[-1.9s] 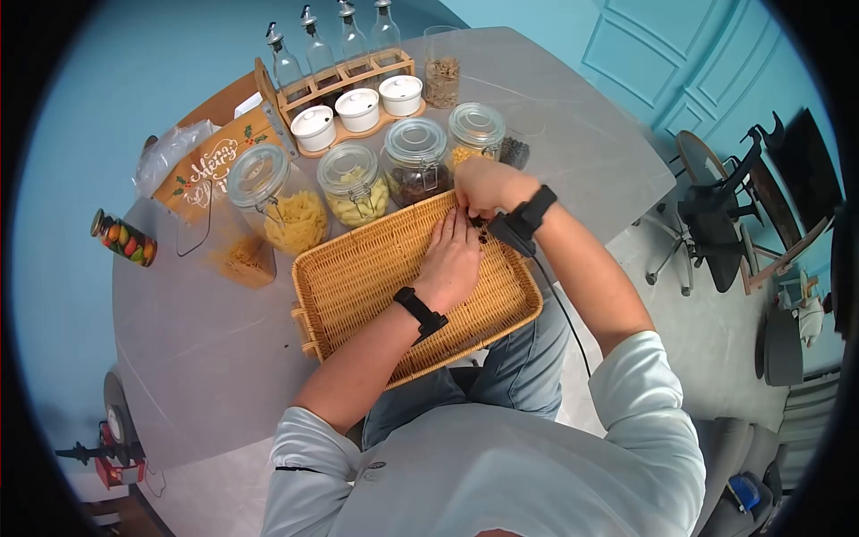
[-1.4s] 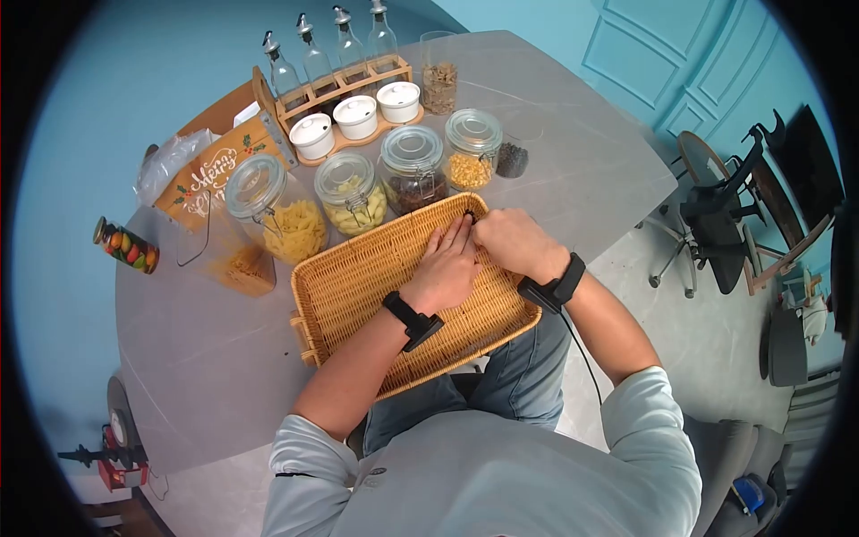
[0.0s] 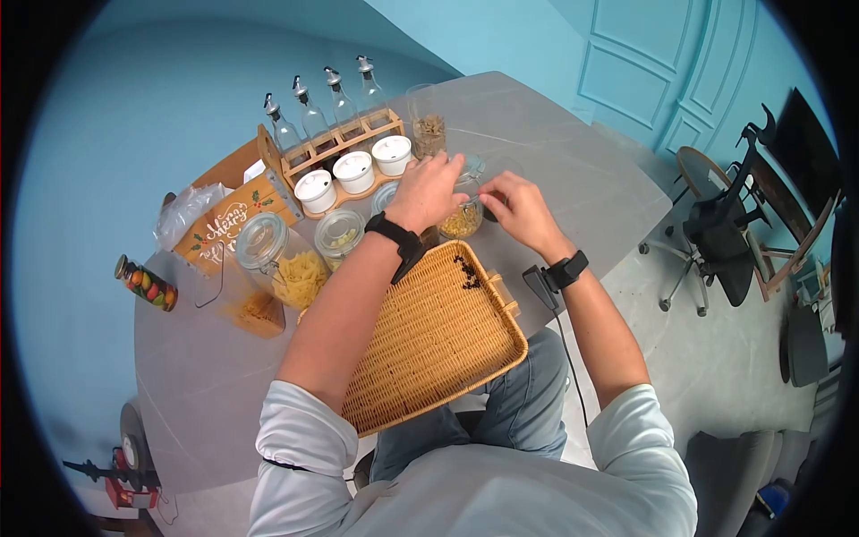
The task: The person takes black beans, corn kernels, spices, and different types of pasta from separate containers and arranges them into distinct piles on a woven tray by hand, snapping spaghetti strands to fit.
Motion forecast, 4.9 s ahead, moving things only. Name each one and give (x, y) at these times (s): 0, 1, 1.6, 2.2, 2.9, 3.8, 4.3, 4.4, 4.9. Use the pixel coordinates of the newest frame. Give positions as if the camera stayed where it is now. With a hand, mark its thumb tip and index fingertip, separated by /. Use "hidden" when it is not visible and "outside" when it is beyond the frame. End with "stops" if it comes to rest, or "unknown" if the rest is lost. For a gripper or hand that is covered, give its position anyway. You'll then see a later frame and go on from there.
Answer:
small glass lid of corn jar: (466, 168) (432, 143) stops
pinch of corn kernels: hidden hidden hidden hidden hidden (456, 179) (443, 278) stops
left hand: (457, 192)/(459, 163) (418, 209)/(435, 192) (418, 235)/(444, 209) (422, 240)/(445, 210) (427, 281)/(436, 255) (439, 316)/(432, 290) (456, 323)/(436, 284) stops
right hand: (484, 198)/(487, 194) (464, 189)/(461, 183) (447, 199)/(454, 199) (462, 205)/(458, 197) (464, 227)/(451, 212) (459, 182)/(455, 181) (442, 280)/(440, 275) (445, 278)/(442, 273) (457, 271)/(440, 264)

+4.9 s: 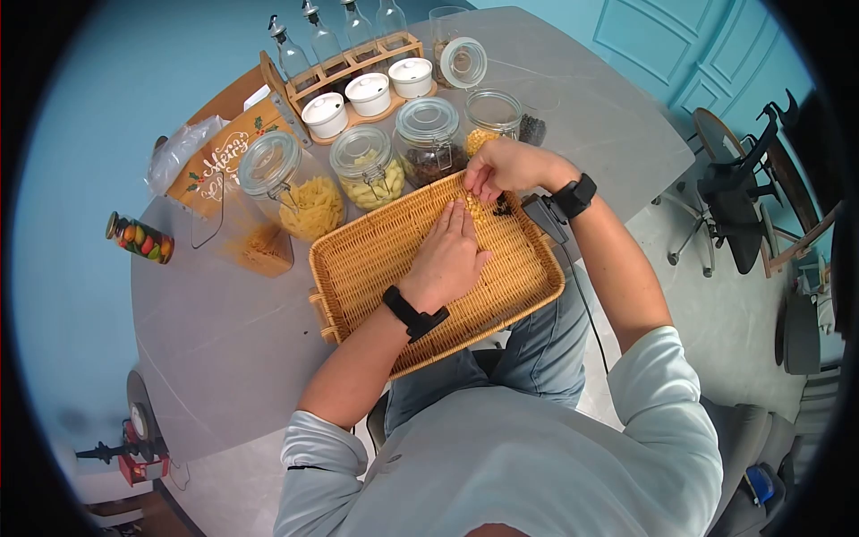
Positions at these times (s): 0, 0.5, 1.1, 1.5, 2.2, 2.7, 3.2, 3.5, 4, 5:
glass lid of dark spice jar: (427, 119) (427, 119) (427, 119) (427, 119) (424, 118) (426, 114) (409, 76) (400, 76) (403, 80) (393, 122)
left hand: (486, 251)/(462, 209) (488, 247)/(463, 207) (497, 268)/(474, 226) (448, 186)/(439, 150) (415, 148)/(421, 117) (420, 144)/(426, 114) (396, 74)/(393, 65) (378, 74)/(373, 63) (378, 76)/(382, 62) (397, 169)/(405, 152)
right hand: (489, 197)/(469, 189) (481, 195)/(471, 192) (486, 198)/(480, 195) (452, 162)/(465, 164) (463, 122)/(453, 117) (467, 126)/(448, 120) (447, 150)/(434, 136) (443, 148)/(438, 136) (444, 150)/(433, 138) (417, 127)/(411, 129)

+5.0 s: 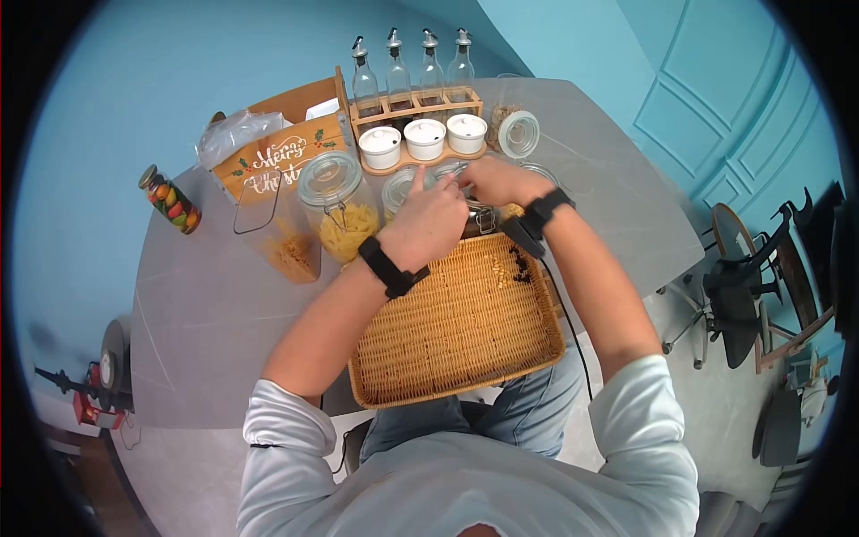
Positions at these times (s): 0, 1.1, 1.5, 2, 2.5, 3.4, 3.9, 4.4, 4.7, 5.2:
pinch of dark brown spices: hidden hidden hidden (490, 243) (478, 272) (481, 278) stops
left hand: (442, 218)/(452, 205) (436, 221)/(460, 189) (433, 223)/(459, 190) (451, 291)/(458, 262) (477, 309)/(467, 270) unknown
right hand: (466, 185)/(460, 184) (469, 207)/(469, 205) (471, 194)/(467, 193) (489, 236)/(482, 236) (479, 266)/(473, 264) (499, 278)/(501, 271) (491, 275)/(494, 266) (455, 246)/(462, 242) (421, 236)/(433, 239) (433, 219)/(442, 241)

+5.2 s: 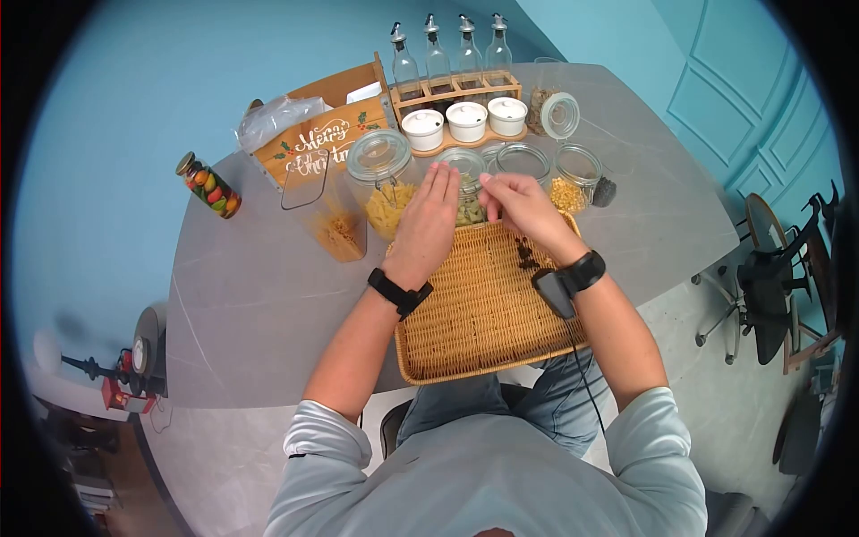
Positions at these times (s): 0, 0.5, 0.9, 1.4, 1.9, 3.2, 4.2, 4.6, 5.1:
glass lid of pale pasta jar: (460, 169) (462, 160) (450, 122) (457, 131) hidden hidden hidden hidden hidden
handful of pale oval pasta pieces: hidden hidden hidden hidden hidden hidden (504, 240) (501, 271) (500, 264)
left hand: (435, 208)/(453, 168) (450, 169)/(453, 170) (439, 110)/(444, 96) (446, 121)/(443, 120) (446, 146)/(445, 142) (435, 226)/(447, 186) (484, 291)/(482, 255) (494, 293)/(490, 267) (487, 283)/(485, 271)
right hand: (482, 196)/(491, 217) (478, 211)/(479, 188) (468, 204)/(471, 194) (472, 201)/(464, 192) (473, 203)/(465, 196) (450, 196)/(450, 191) (492, 255)/(504, 254) (491, 252)/(504, 253) (515, 255)/(506, 243)

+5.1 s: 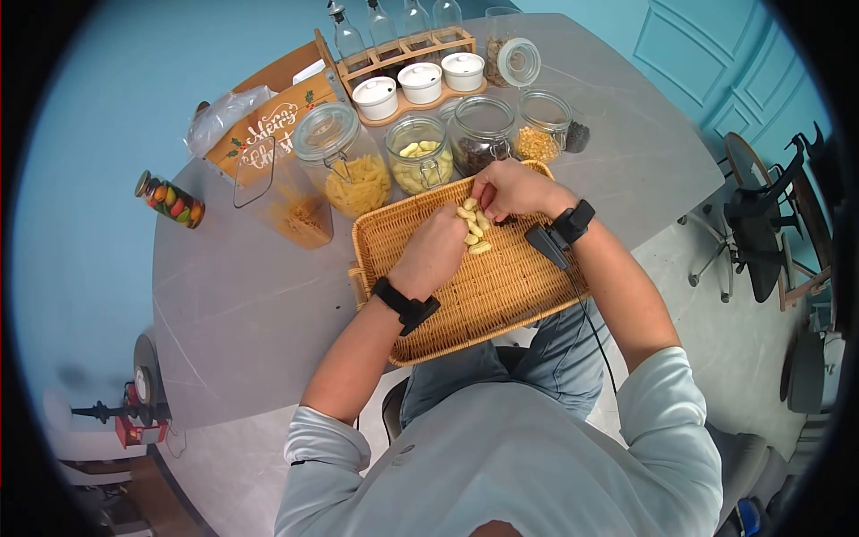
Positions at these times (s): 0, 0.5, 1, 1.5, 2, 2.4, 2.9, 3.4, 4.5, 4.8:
large glass lid of penne jar: (325, 130) (325, 130) (325, 130) (315, 130) (315, 127) (306, 91) (303, 86) stops
handful of pale oval pasta pieces: (474, 226) (453, 237) stops
left hand: (463, 247)/(459, 235) (337, 185)/(334, 158) (296, 185)/(296, 139) (282, 190)/(281, 149) (324, 195)/(321, 160) (318, 200)/(320, 164) (311, 204)/(319, 162) (282, 204)/(294, 158) (284, 211)/(300, 156) (286, 208)/(302, 156)
right hand: (489, 214)/(478, 202) (403, 190)/(406, 184) (343, 156)/(354, 174) (347, 131)/(328, 106) (348, 140)/(330, 119) (310, 71)/(316, 60) (317, 79)/(329, 61) (341, 180)/(332, 147) (320, 152)/(328, 144) (329, 135)/(351, 125)

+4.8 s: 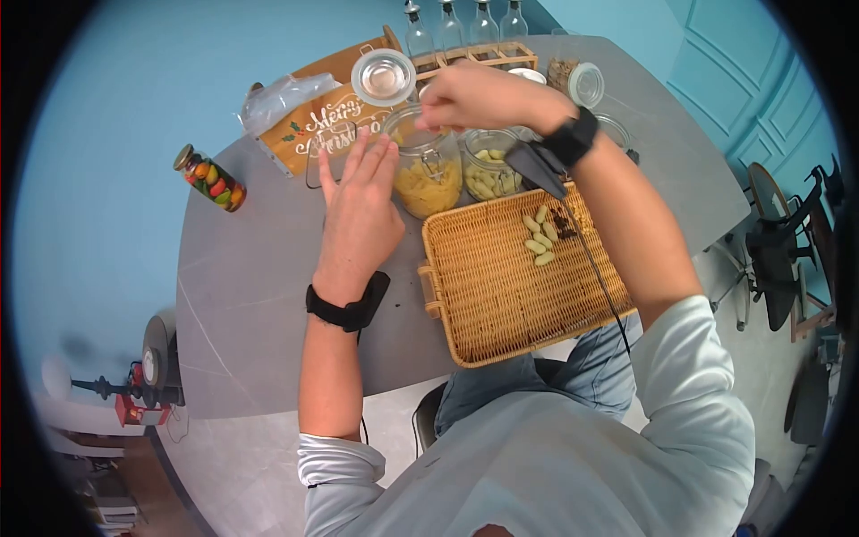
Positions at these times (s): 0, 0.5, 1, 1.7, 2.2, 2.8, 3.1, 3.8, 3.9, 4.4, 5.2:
handful of penne: (435, 126) (485, 241) (473, 247) (435, 283) stops
clear tall spaghetti container: hidden hidden hidden (326, 207) (310, 260) (338, 258) (351, 253) (347, 255) (340, 256) (317, 235) (333, 213)
bunch of spaghetti strands: hidden hidden hidden hidden hidden hidden (390, 244) (384, 246) (376, 242) (375, 156) (417, 102)
left hand: (370, 195)/(395, 144) (479, 308)/(486, 282) (479, 308)/(486, 278) (332, 210)/(324, 205) (370, 280)/(362, 286) (369, 287)/(363, 289) (367, 289)/(368, 285) (364, 283)/(360, 283) (361, 281)/(357, 280) (346, 255)/(342, 254) (327, 202)/(324, 190)
right hand: (426, 128)/(446, 123) (457, 220)/(464, 228) (505, 259)/(492, 230) (343, 157)/(335, 157) (384, 240)/(386, 227) (390, 233)/(391, 230) (387, 233)/(388, 228) (383, 224)/(382, 218) (388, 218)/(383, 214) (376, 182)/(382, 191) (430, 121)/(425, 136)

